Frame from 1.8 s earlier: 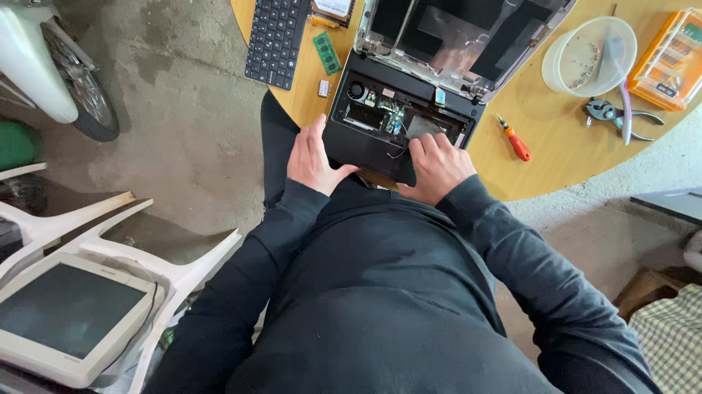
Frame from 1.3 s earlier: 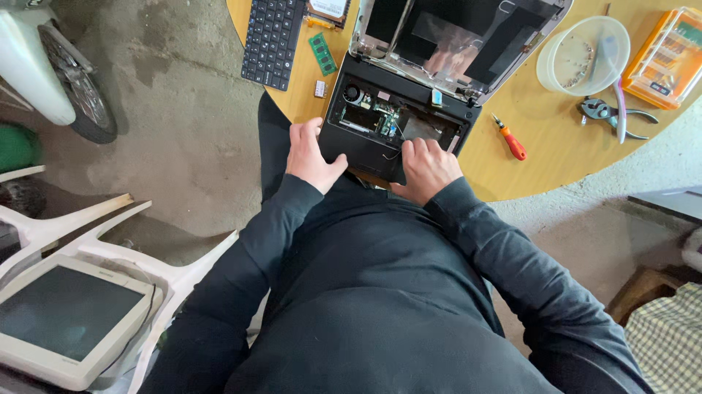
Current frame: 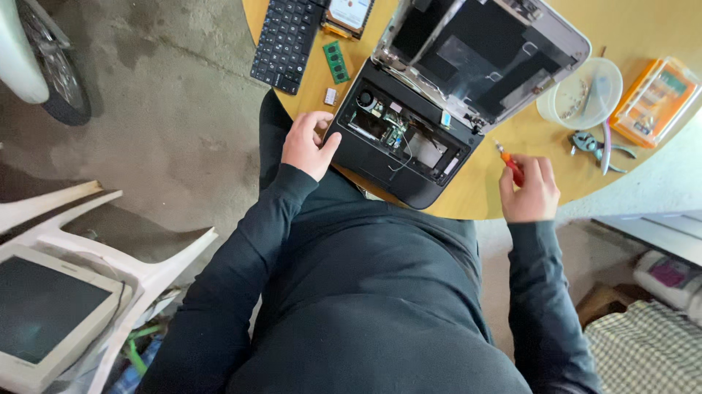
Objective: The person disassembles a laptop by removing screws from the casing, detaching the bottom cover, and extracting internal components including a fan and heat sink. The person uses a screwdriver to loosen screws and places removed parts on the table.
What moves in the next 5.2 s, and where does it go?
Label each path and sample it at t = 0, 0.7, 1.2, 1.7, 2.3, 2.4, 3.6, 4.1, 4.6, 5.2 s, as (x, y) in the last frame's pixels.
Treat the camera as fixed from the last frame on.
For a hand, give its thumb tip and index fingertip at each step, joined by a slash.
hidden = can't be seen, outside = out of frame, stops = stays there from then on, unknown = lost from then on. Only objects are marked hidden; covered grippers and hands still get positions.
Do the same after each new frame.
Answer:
black laptop palm rest cover: (401, 136) (391, 143) (391, 143) (391, 143) (391, 143) (391, 143) (401, 142) (400, 148) (398, 161) (364, 143)
red-orange screwdriver: (511, 166) (366, 82) (351, 81) (348, 88) (322, 53) (328, 37) (502, 130) stops
left hand: (337, 136)/(331, 119) (340, 121)/(343, 120) (339, 122)/(341, 120) (342, 122)/(344, 118) (341, 136)/(339, 119) (346, 140)/(340, 119) (347, 135)/(335, 114) (337, 133)/(333, 117) (340, 148)/(333, 136) (294, 128)/(283, 120)
right hand: (506, 169)/(510, 160) (363, 86)/(365, 80) (345, 85)/(349, 76) (339, 94)/(347, 81) (318, 63)/(334, 59) (330, 54)/(337, 49) (451, 177)/(466, 165) (450, 185)/(465, 174) (454, 194)/(469, 187) (430, 173)/(444, 158)

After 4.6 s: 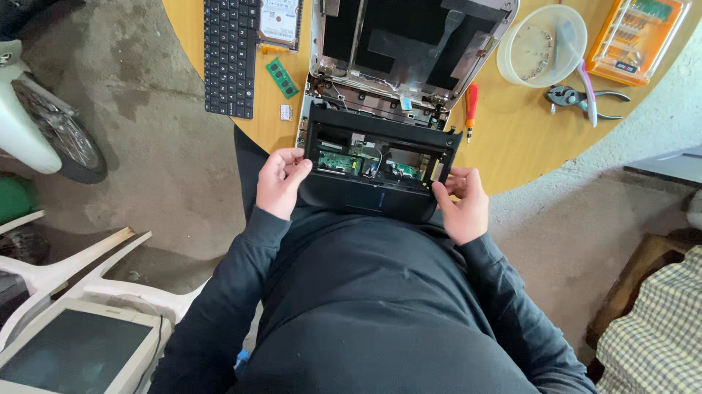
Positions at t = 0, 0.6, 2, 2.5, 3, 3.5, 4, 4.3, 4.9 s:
black laptop palm rest cover: (374, 162) (331, 153) (280, 160) (293, 165) (293, 165) (272, 169) (357, 192) stops
left hand: (311, 163)/(303, 152) (260, 155)/(248, 149) (205, 178)/(188, 159) (248, 170)/(204, 143) (243, 164)/(207, 140) (194, 192)/(175, 171) (257, 206)/(267, 217) (269, 216)/(275, 223) (267, 224)/(275, 229)
right hand: (437, 183)/(452, 172) (401, 170)/(413, 152) (351, 179)/(355, 164) (353, 182)/(357, 167) (357, 186)/(364, 171) (347, 182)/(358, 168) (434, 188)/(465, 170) (456, 181)/(476, 149) (465, 177)/(470, 159)

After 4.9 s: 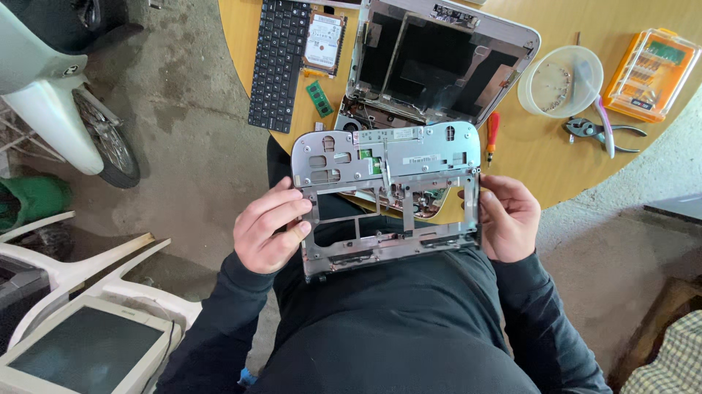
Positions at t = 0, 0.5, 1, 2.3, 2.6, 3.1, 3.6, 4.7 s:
black laptop palm rest cover: (388, 199) (388, 182) (375, 181) (519, 73) outside outside outside (647, 2)
red-orange screwdriver: (493, 132) (493, 132) (493, 132) (493, 132) (493, 132) (493, 132) (493, 132) (518, 122)
left hand: (307, 218)/(312, 225) (305, 179)/(296, 173) (308, 184)/(304, 173) (404, 91)/(401, 79) outside outside outside (355, 150)/(349, 157)
right hand: (486, 195)/(490, 178) (468, 182)/(475, 178) (448, 183)/(452, 171) (602, 123)/(618, 104) outside outside (629, 11)/outside (506, 144)/(522, 138)

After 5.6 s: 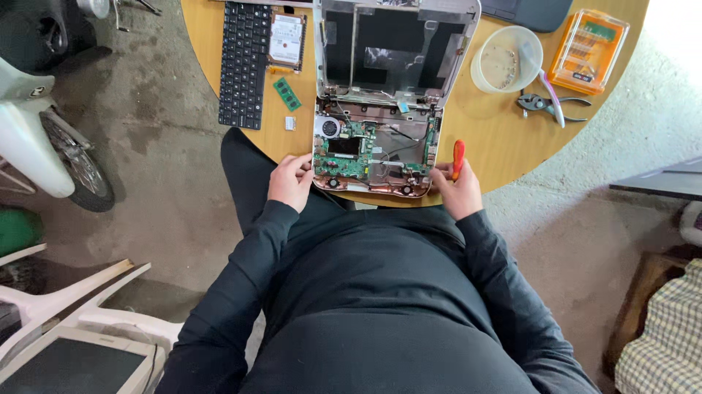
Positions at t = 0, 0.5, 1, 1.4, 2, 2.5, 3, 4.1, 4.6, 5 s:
red-orange screwdriver: (457, 160) (455, 158) (454, 157) (457, 157) (455, 158) (455, 157) (456, 157) (462, 150) (378, 129) (330, 111)
green RAM stick: (287, 94) (287, 94) (287, 94) (279, 87) (273, 89) stops
small white wireless card: (290, 123) (290, 123) hidden hidden hidden (271, 115) (267, 115) (261, 112) stops
left hand: (310, 172)/(311, 157) (292, 138)/(288, 127) (283, 122)/(282, 112) (289, 104)/(290, 99) (274, 103)/(271, 95) (269, 124)/(274, 91) (267, 123)/(276, 100) (316, 124)/(318, 110) (323, 144)/(315, 119) (333, 140)/(322, 118)
right hand: (429, 172)/(447, 176) (428, 171)/(452, 174) (429, 172)/(454, 175) (430, 169)/(452, 175) (427, 171)/(450, 176) (427, 170)/(450, 175) (429, 169)/(450, 175) (448, 156)/(448, 169) (371, 141)/(384, 116) (334, 116)/(338, 107)

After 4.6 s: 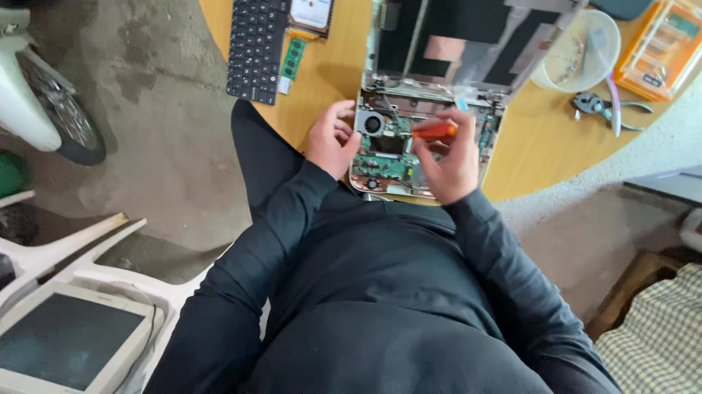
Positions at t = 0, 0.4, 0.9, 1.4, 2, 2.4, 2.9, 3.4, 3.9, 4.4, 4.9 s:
open silver laptop chassis: (435, 98) (420, 96) (391, 85) stops
red-orange screwdriver: (433, 132) (387, 107) (381, 109) (372, 110) (364, 107) (357, 101) (360, 105) (360, 105) (371, 111) (363, 107) (363, 103)
left hand: (355, 131)/(349, 101) (366, 126)/(356, 99) (365, 127)/(357, 99) (366, 124)/(356, 98) (366, 123)/(356, 99) (362, 123)/(355, 95) (370, 103)/(358, 72) (375, 105)/(365, 74) (373, 105)/(363, 72) (376, 106)/(359, 70) (370, 103)/(358, 71)
right hand: (416, 139)/(437, 114) (378, 107)/(385, 96) (371, 107)/(378, 102) (363, 106)/(369, 104) (352, 109)/(359, 92) (361, 103)/(348, 91) (362, 101)/(352, 94) (355, 102)/(352, 91) (349, 110)/(350, 97) (361, 108)/(362, 91) (348, 106)/(360, 91)

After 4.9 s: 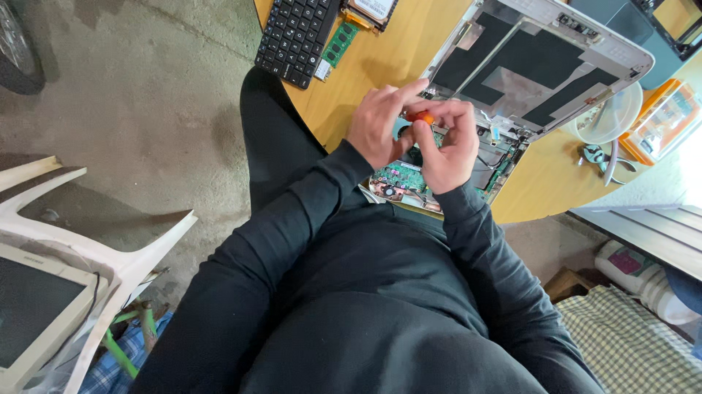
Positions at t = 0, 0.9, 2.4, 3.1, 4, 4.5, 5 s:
red-orange screwdriver: (421, 118) (418, 121) (419, 155) (412, 152) (410, 152) (409, 156) (411, 159)
left hand: (421, 117)/(423, 84) (426, 142)/(424, 92) (412, 149)/(412, 125) (414, 148)/(415, 130) (421, 154)/(423, 122) (415, 152)/(423, 122) (424, 161)/(425, 122)
right hand: (411, 121)/(426, 108) (409, 129)/(422, 105) (420, 157)/(416, 141) (416, 153)/(410, 142) (418, 152)/(420, 151) (415, 156)/(419, 150) (405, 161)/(410, 148)

